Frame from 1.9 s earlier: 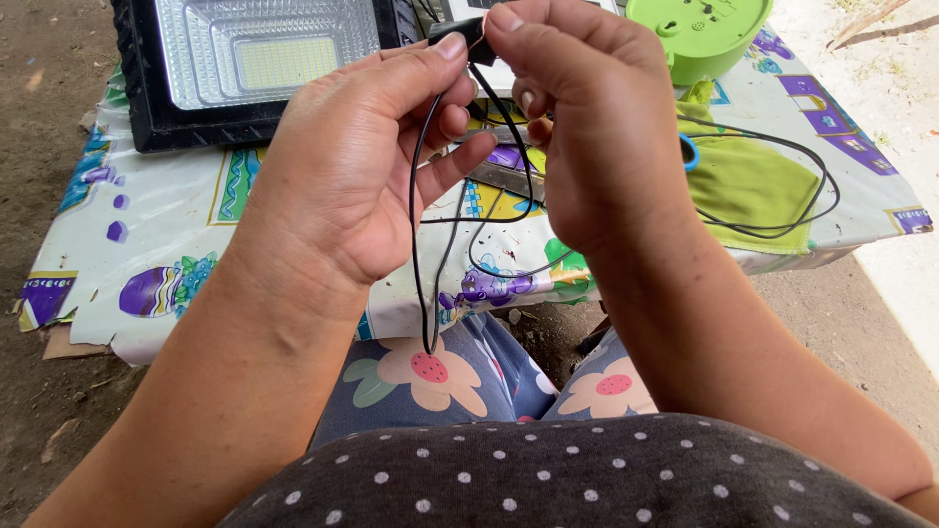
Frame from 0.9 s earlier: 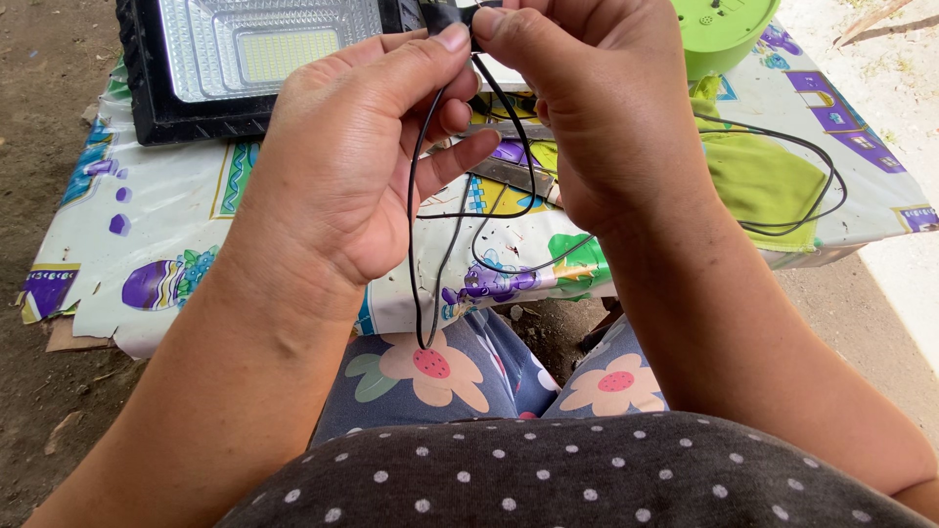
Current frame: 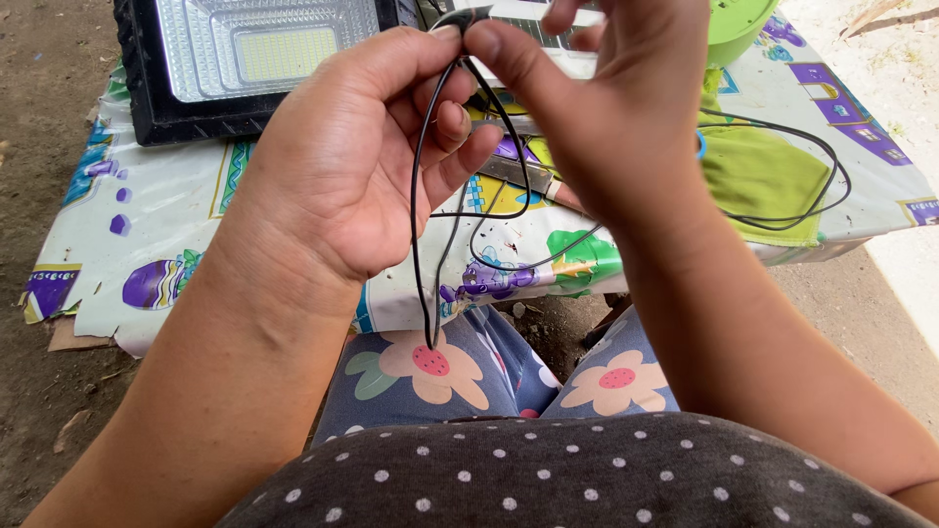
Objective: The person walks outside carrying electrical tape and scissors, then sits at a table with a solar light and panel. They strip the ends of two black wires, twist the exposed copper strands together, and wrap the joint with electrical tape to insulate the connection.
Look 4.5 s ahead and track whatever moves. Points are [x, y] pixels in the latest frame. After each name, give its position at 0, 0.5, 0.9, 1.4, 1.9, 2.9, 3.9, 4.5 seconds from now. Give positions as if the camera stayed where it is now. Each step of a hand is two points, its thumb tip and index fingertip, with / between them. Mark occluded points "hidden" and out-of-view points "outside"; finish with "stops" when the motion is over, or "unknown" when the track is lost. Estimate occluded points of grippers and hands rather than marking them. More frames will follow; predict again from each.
black wires with joined copper ends: [494, 98] [507, 110] [501, 95] [503, 97] [494, 98] [493, 109] [482, 109] [472, 130]
piece of black electrical tape: [461, 21] [472, 34] [438, 11] [448, 0] hidden hidden hidden [372, 5]
left hand: [439, 39]/[451, 53] [452, 42]/[462, 61] [414, 24]/[436, 39] [433, 5]/[439, 12] outside [395, 5]/outside outside [398, 18]/[386, 9]
right hand: [489, 43]/[535, 4] [495, 5]/outside [504, 13]/[518, 13] outside [474, 29]/outside [474, 40]/[483, 19] [497, 64]/[510, 51] [461, 59]/[473, 63]

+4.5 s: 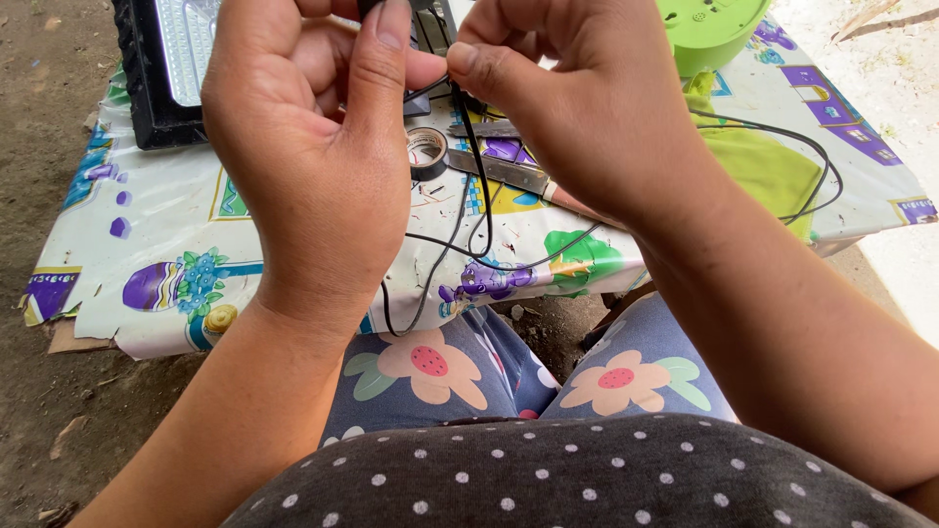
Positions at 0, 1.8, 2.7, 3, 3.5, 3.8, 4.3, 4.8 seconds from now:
black wires with joined copper ends: [469, 129] [436, 150] [445, 157] [426, 154] [440, 153] [442, 155] [441, 172] [440, 176]
piece of black electrical tape: [371, 6] [404, 72] [405, 87] [388, 74] [408, 79] [414, 85] [412, 108] [416, 108]
left hand: [396, 19]/[384, 10] [385, 87]/[373, 78] [394, 98]/[388, 93] [378, 88]/[367, 80] [395, 89]/[384, 81] [400, 93]/[388, 86] [402, 117]/[393, 102] [403, 116]/[390, 103]
right hand: [458, 60]/[470, 64] [437, 33]/[440, 20] [440, 42]/[434, 63] [453, 18]/[450, 22] [434, 47]/[440, 53] [431, 55]/[440, 56] [435, 74]/[436, 49] [448, 61]/[448, 82]

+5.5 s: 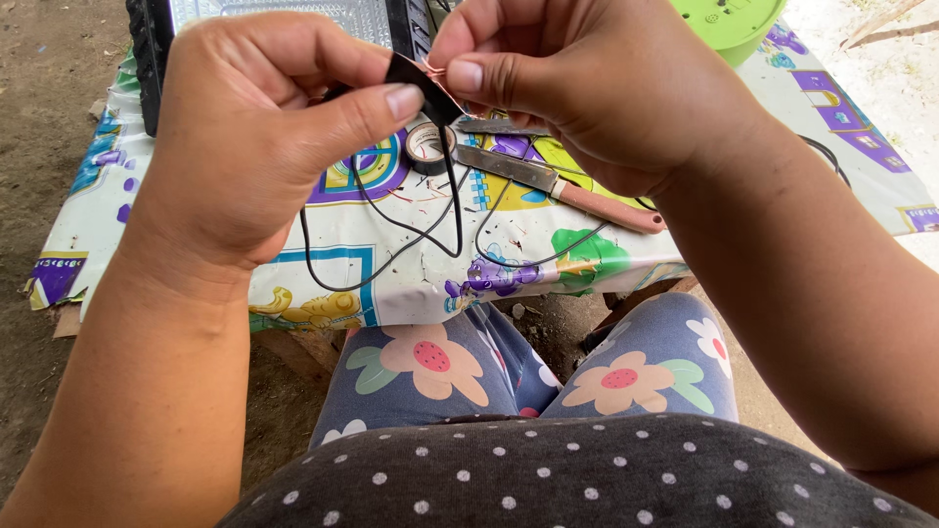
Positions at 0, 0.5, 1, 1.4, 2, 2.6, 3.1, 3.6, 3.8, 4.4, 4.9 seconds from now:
black wires with joined copper ends: [449, 164] [457, 155] [442, 157] [448, 150] [402, 162] [402, 159] [401, 163] [388, 163] [377, 156] [408, 170] [379, 168]
piece of black electrical tape: [425, 88] [412, 79] [426, 86] [276, 132] [372, 6] [384, 9] [379, 4] outside outside [371, 10] [358, 23]
left hand: [412, 105]/[405, 86] [389, 92]/[388, 93] [397, 99]/[389, 82] [273, 129]/[257, 113] [365, 7]/outside [388, 24]/outside [359, 8]/outside [350, 24]/outside [344, 15]/outside [342, 42]/outside [345, 43]/[267, 5]
right hand: [450, 79]/[451, 69] [449, 77]/[457, 73] [455, 48]/[461, 47] [449, 88]/[460, 82] [403, 88]/[409, 84] [424, 86]/[420, 80] [423, 77]/[418, 75] [416, 84]/[416, 99] [409, 91]/[399, 78] [384, 94]/[394, 106] [394, 124]/[393, 105]

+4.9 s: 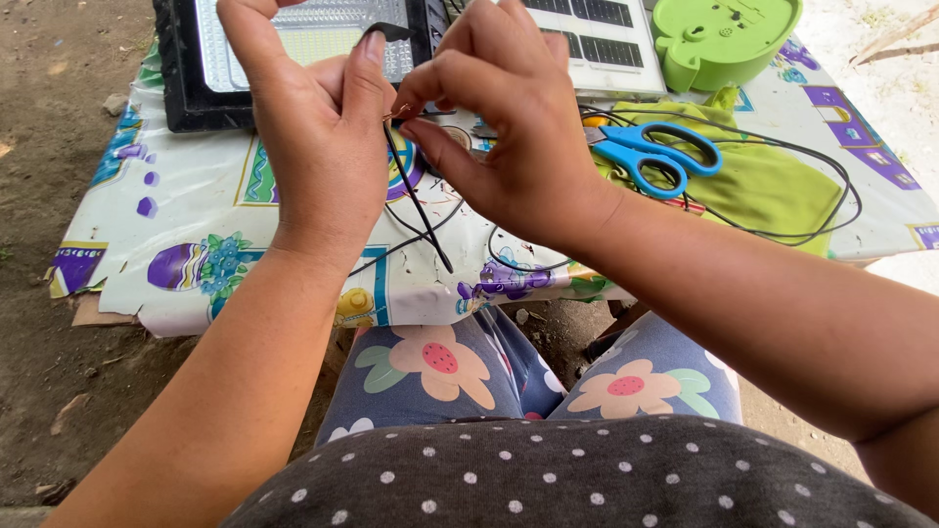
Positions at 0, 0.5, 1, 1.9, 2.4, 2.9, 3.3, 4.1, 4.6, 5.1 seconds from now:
black wires with joined copper ends: [402, 172] [405, 189] [380, 179] [389, 175] [390, 181] [377, 167] [372, 168] [367, 169] [347, 162] [362, 168]
piece of black electrical tape: [387, 31] [369, 52] [343, 35] [361, 26] [360, 33] [352, 11] [360, 11] [367, 19] [313, 8] [346, 12]
left hand: [374, 50]/[302, 12] [349, 61]/[292, 22] [326, 56]/[218, 5] [342, 43]/outside [340, 51]/outside [329, 44]/outside [341, 35]/outside [357, 34]/outside [296, 43]/outside [325, 43]/outside
right hand: [419, 130]/[421, 112] [382, 122]/[388, 130] [376, 138]/[381, 120] [388, 115]/[388, 105] [389, 120]/[410, 136] [388, 109]/[380, 97] [411, 97]/[383, 96] [407, 105]/[374, 78] [378, 40]/[385, 53] [389, 108]/[377, 101]

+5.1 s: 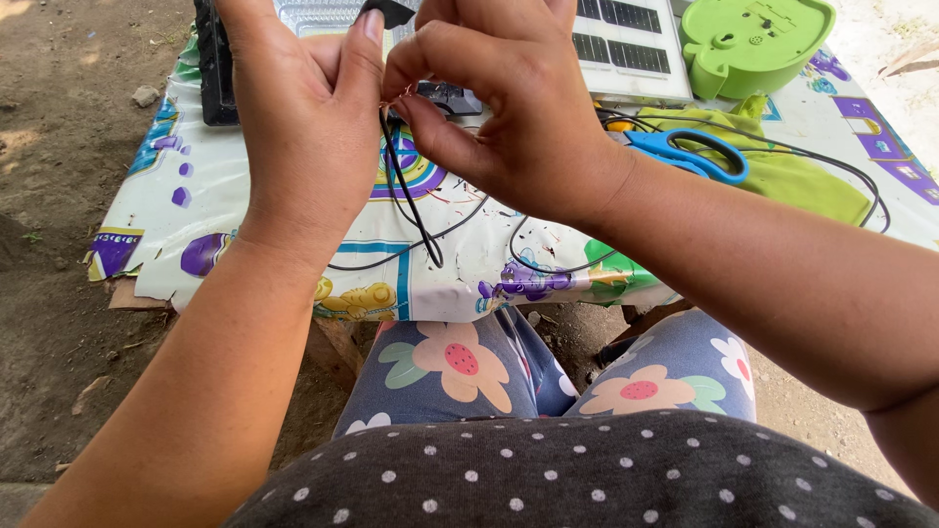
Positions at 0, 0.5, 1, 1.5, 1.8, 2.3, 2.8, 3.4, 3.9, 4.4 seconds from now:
piece of black electrical tape: [387, 12] [393, 25] [395, 23] [397, 21] [386, 14] [368, 3] [371, 10] [374, 19] hidden hidden
left hand: [366, 42]/outside [367, 58]/outside [356, 42]/outside [370, 38]/outside [357, 41]/outside [352, 35]/outside [354, 26]/outside [365, 34]/outside [341, 39]/outside [360, 30]/outside
right hand: [427, 106]/[418, 100] [413, 125]/[423, 136] [435, 114]/[420, 102] [447, 102]/[418, 98] [405, 99]/[406, 101] [406, 88]/[401, 78] [434, 101]/[399, 83] [405, 103]/[410, 121] [403, 99]/[398, 89] [420, 94]/[398, 91]

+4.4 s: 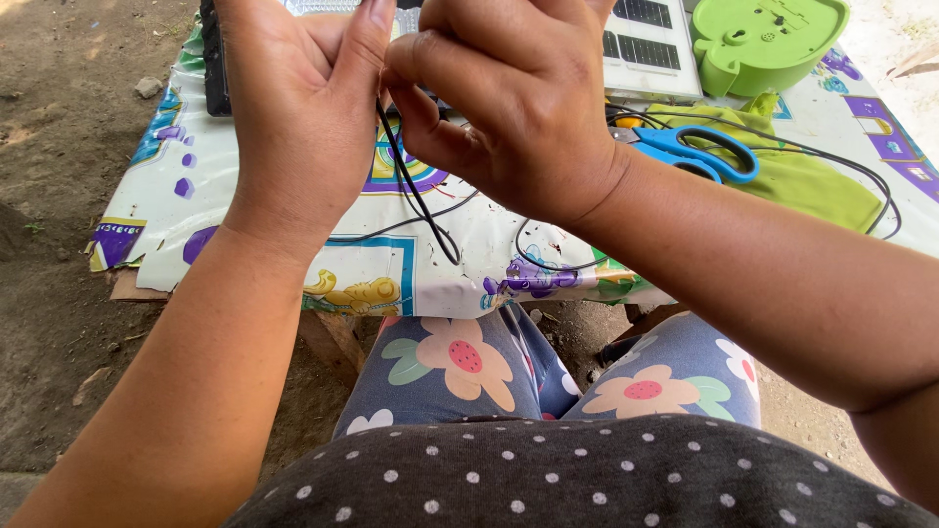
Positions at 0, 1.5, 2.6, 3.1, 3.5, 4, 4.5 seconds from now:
black wires with joined copper ends: [398, 158] [402, 158] [411, 152] [426, 135] [415, 141] [417, 146] [424, 144]
left hand: [373, 16]/outside [366, 26]/outside [350, 6]/[315, 7] [339, 19]/outside [337, 38]/outside [335, 36]/outside [338, 30]/outside
right hand: [434, 81]/[413, 78] [405, 84]/[410, 78] [450, 92]/[437, 88] [402, 63]/[415, 84] [404, 71]/[404, 88] [408, 73]/[414, 88] [403, 46]/[406, 87]

